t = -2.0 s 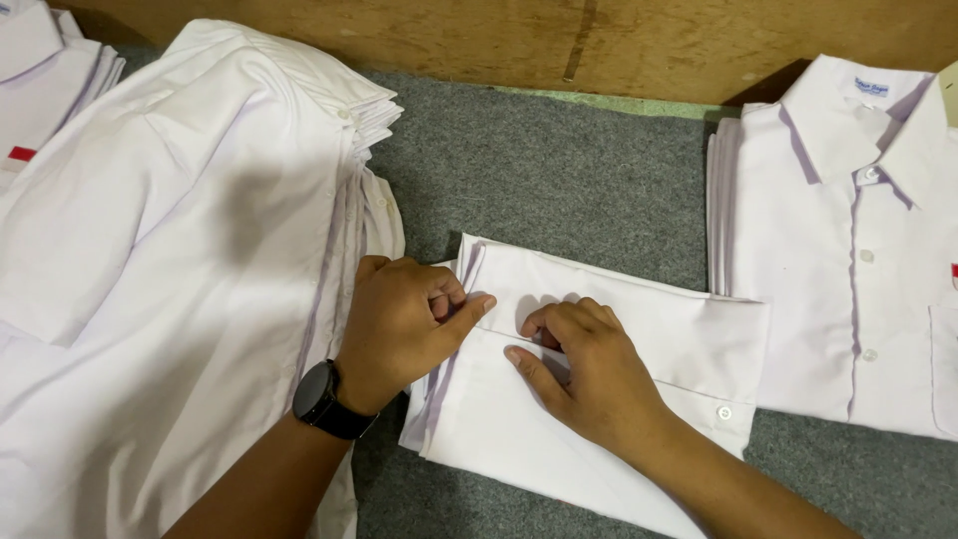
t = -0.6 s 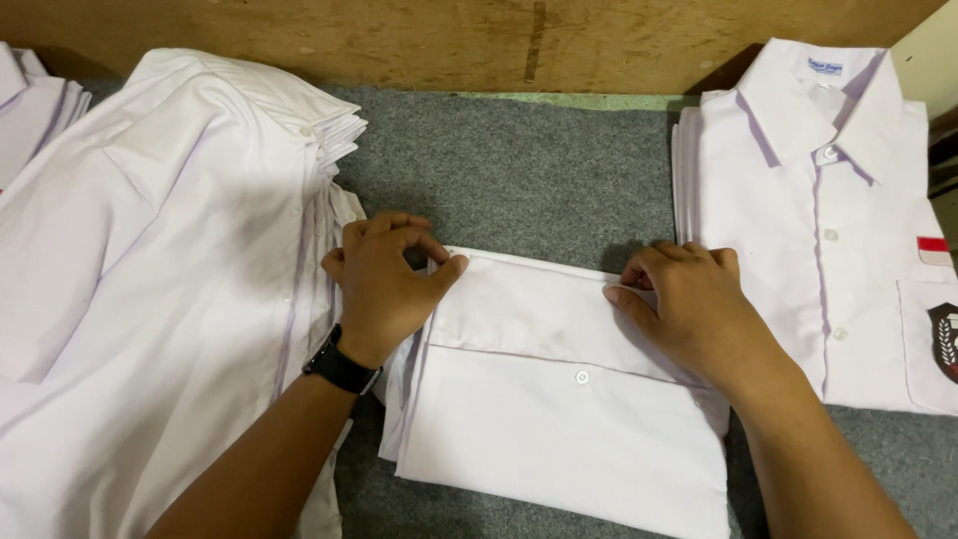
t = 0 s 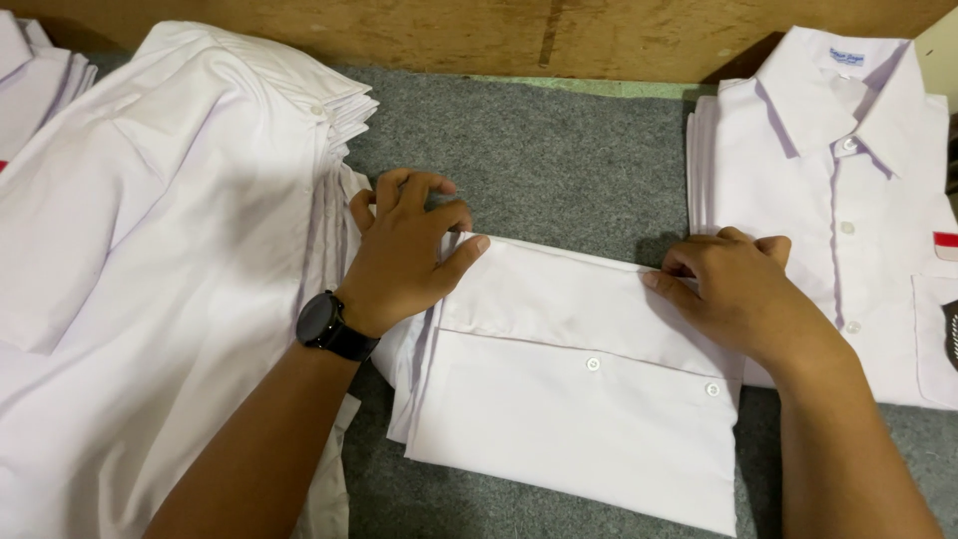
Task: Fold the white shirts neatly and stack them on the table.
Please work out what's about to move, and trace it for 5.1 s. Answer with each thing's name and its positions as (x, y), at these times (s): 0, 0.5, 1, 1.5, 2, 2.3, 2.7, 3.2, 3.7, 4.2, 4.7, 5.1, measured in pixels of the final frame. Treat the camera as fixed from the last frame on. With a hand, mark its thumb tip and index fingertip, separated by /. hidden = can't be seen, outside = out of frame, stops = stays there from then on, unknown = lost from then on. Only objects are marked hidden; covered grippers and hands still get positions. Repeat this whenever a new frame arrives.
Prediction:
folded white shirt with badge: (576, 374) (571, 372) (572, 370) (593, 363) (602, 346) (602, 353) (596, 351) (594, 350) (596, 349) (596, 365) (592, 351) (588, 349)
left hand: (482, 243)/(456, 248) (480, 236)/(461, 239) (540, 346)/(513, 333) (588, 428)/(606, 289) (555, 457)/(605, 273) (538, 463)/(601, 281) (557, 336)/(575, 269) (550, 312)/(559, 245) (550, 307)/(559, 243) (519, 275)/(492, 222) (504, 258)/(494, 210) (501, 259)/(497, 197)
right hand: (651, 277)/(674, 293) (657, 279)/(675, 289) (603, 319)/(610, 323) (639, 395)/(691, 291) (652, 417)/(743, 279) (622, 469)/(682, 317) (625, 457)/(665, 332) (448, 442)/(452, 410) (435, 506)/(458, 497) (552, 287)/(546, 255) (509, 259)/(504, 225) (494, 244)/(496, 229)

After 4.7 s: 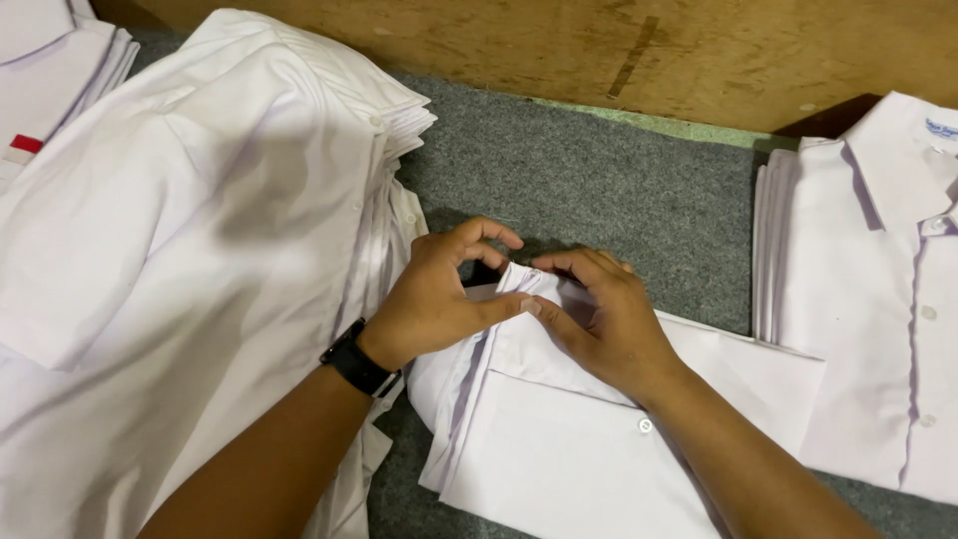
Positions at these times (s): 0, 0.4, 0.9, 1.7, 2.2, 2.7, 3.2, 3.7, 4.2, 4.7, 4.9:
folded white shirt with badge: (614, 416) (610, 416) (605, 423) (614, 423) (615, 425) (621, 428) (629, 428) (621, 428) (620, 425) (653, 423) (626, 413)
left hand: (526, 301)/(520, 247) (522, 302)/(526, 236) (524, 304)/(518, 242) (505, 308)/(512, 222) (512, 312)/(507, 218) (529, 287)/(502, 279) (639, 516)/(674, 382) (615, 509)/(651, 370) (617, 507)/(650, 368) outside/(725, 434) (649, 536)/(697, 420)
right hand: (531, 303)/(529, 264) (518, 287)/(522, 271) (537, 344)/(532, 364) (511, 391)/(494, 347) (526, 392)/(500, 338) (656, 334)/(646, 287) (665, 508)/(730, 413) (836, 401)/(824, 391) (919, 485)/outside outside outside

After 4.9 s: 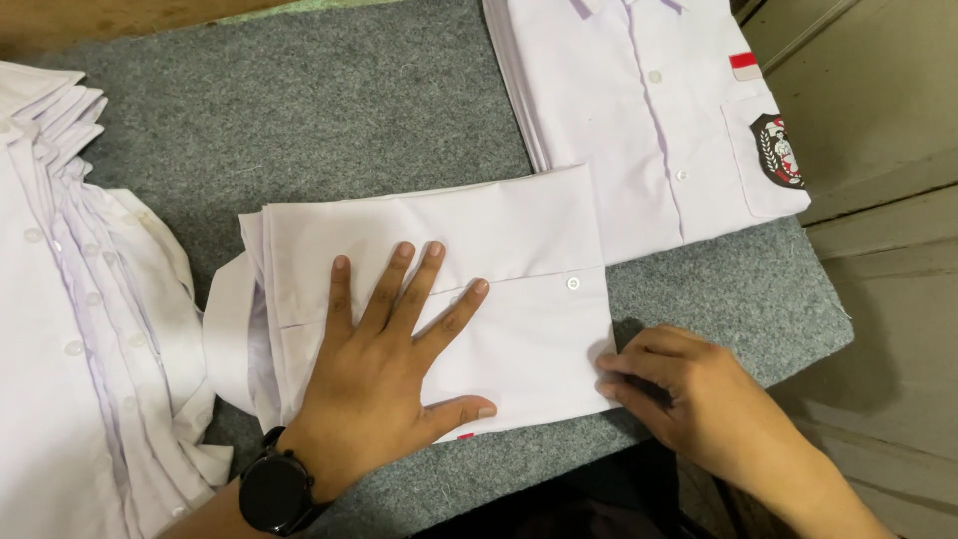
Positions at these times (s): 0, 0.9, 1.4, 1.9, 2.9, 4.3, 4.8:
folded white shirt with badge: (434, 311) (439, 312) (447, 316) (440, 317) (442, 319) (439, 335) (452, 312)
left hand: (493, 409)/(480, 287) (472, 426)/(454, 274) (440, 453)/(420, 263) (434, 452)/(414, 265) (393, 369)/(391, 254) (98, 247)/(308, 248) (260, 299)/(288, 218)
right hand: (602, 391)/(597, 368) (581, 350)/(579, 336) (529, 426)/(519, 397) (468, 349)/(484, 345) (428, 444)/(402, 403) (392, 367)/(325, 353) (423, 289)/(424, 177)

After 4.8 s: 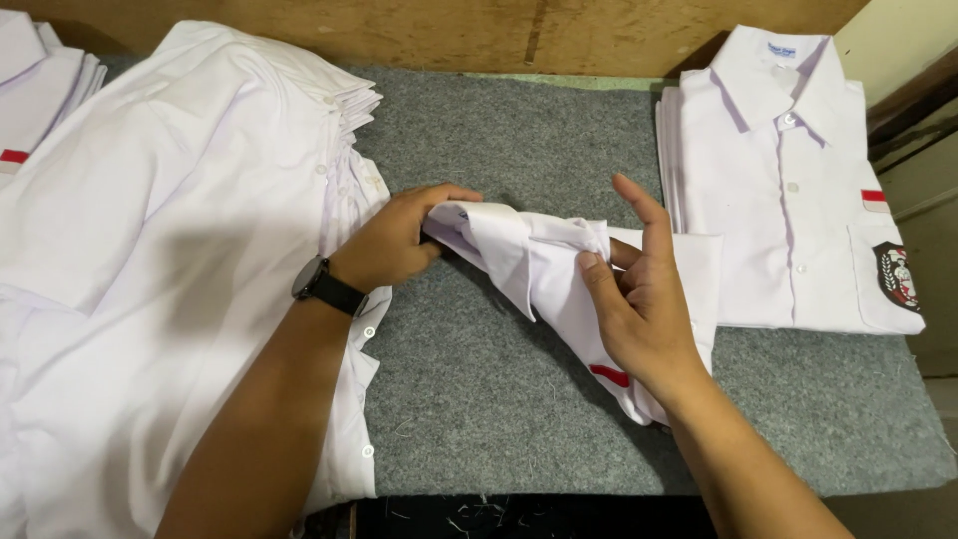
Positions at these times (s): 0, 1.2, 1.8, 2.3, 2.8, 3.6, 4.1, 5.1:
folded white shirt with badge: (584, 292) (560, 262) (551, 295) (546, 300) (558, 314) (553, 293) (553, 298) (540, 298)
left hand: (434, 250)/(480, 199) (489, 220)/(443, 156) (499, 340)/(434, 247) (466, 251)/(434, 185) (465, 171)/(472, 175) (473, 153)/(478, 151) (469, 167)/(477, 135) (502, 168)/(486, 141)
right hand: (586, 255)/(613, 181) (655, 190)/(691, 131) (620, 220)/(667, 153) (614, 223)/(634, 170) (622, 194)/(626, 169) (633, 164)/(633, 159) (629, 171)/(634, 155) (554, 210)/(562, 157)

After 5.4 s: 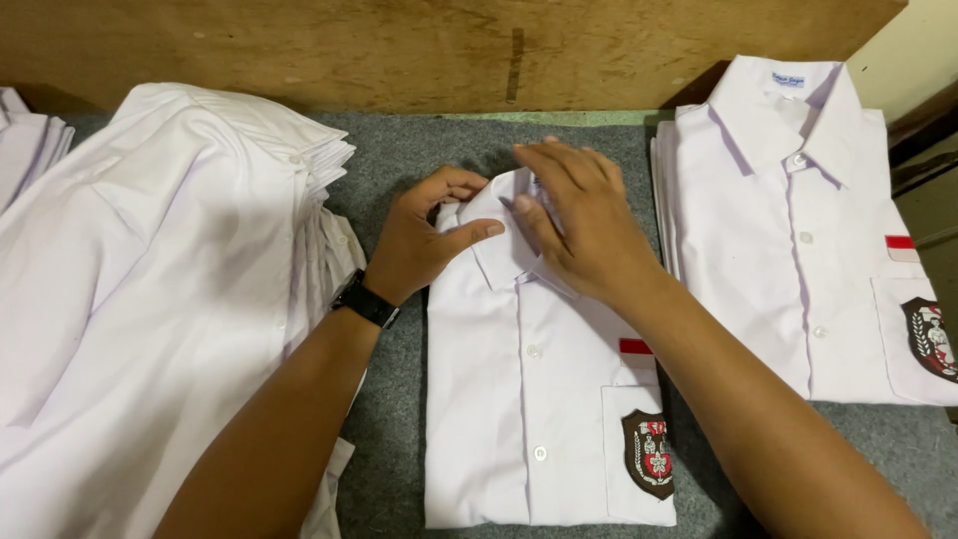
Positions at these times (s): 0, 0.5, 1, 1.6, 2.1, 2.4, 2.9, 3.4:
left hand: (503, 225)/(487, 182) (464, 216)/(486, 190) (481, 197)/(478, 202) (538, 253)/(526, 200) (536, 285)/(551, 213) (516, 269)/(553, 224) (518, 270)/(532, 250) (517, 269)/(526, 260)
right hand: (514, 213)/(514, 158) (489, 208)/(511, 196) (604, 159)/(601, 130) (566, 207)/(583, 177) (525, 278)/(560, 191) (525, 292)/(557, 192) (538, 260)/(536, 259) (532, 249)/(539, 250)

